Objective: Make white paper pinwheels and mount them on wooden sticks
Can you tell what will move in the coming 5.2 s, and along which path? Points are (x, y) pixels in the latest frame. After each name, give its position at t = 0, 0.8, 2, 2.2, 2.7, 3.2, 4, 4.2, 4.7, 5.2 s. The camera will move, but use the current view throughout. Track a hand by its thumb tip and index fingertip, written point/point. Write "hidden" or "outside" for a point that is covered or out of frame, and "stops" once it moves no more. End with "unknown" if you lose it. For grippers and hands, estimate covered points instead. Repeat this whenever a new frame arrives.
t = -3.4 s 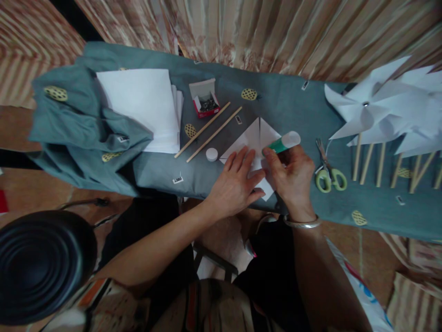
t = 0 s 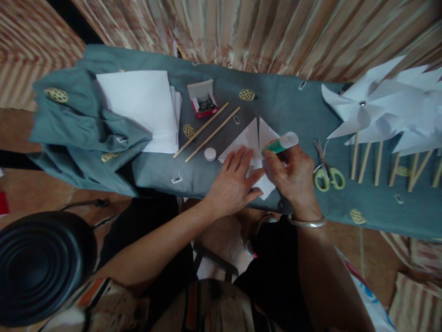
green and white glue stick: (278, 146) (280, 144) (317, 162) (320, 165) (315, 164) (284, 160) (282, 176) (278, 177) (277, 177) (267, 179)
white glue stick cap: (210, 154) (210, 154) hidden hidden hidden (241, 179) (241, 170) stops
left hand: (261, 195)/(263, 172) (262, 195)/(264, 172) (239, 162)/(243, 139) (223, 158)/(226, 137) (210, 157)/(221, 147) (242, 185)/(249, 173) (249, 182)/(247, 166) (251, 184)/(248, 166) (252, 188)/(249, 168) (249, 188)/(248, 170)
right hand: (265, 152)/(269, 152) (264, 152)/(266, 153) (329, 159)/(314, 155) (332, 162)/(316, 157) (318, 164)/(319, 164) (283, 158)/(287, 159) (287, 180)/(283, 172) (284, 179)/(280, 171) (282, 182)/(279, 173) (274, 185)/(267, 177)

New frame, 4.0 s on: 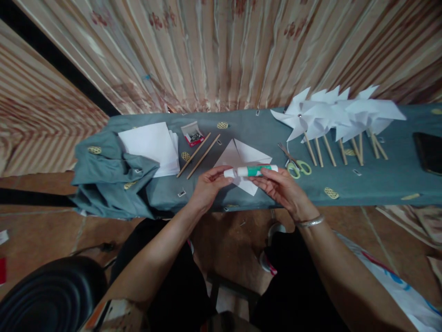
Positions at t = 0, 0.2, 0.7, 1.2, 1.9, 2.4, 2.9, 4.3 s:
green and white glue stick: (258, 171) (256, 172) (255, 173) (249, 175) (232, 176) (205, 163) stops
white glue stick cap: (229, 173) (230, 174) (232, 175) (230, 176) (215, 181) (194, 171) (198, 172) (197, 175)
left hand: (235, 179)/(232, 170) (237, 181)/(233, 170) (238, 183)/(234, 171) (237, 184)/(235, 173) (222, 183)/(223, 175) (198, 171)/(198, 166) (206, 171)/(202, 161) (236, 187)/(241, 180)
right hand: (259, 171)/(258, 168) (258, 171)/(256, 168) (257, 173)/(255, 170) (251, 176)/(248, 174) (236, 176)/(234, 174) (240, 180)/(240, 174) (248, 186)/(244, 180) (258, 188)/(247, 174)

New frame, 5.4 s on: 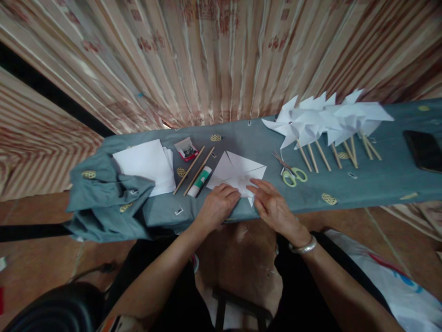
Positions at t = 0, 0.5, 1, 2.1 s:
left hand: (239, 198)/(240, 196) (240, 205)/(243, 205) (239, 207)/(244, 201) (237, 203)/(243, 199)
right hand: (257, 198)/(245, 188) (249, 199)/(247, 200) (246, 193)/(245, 196) (245, 191)/(245, 194)

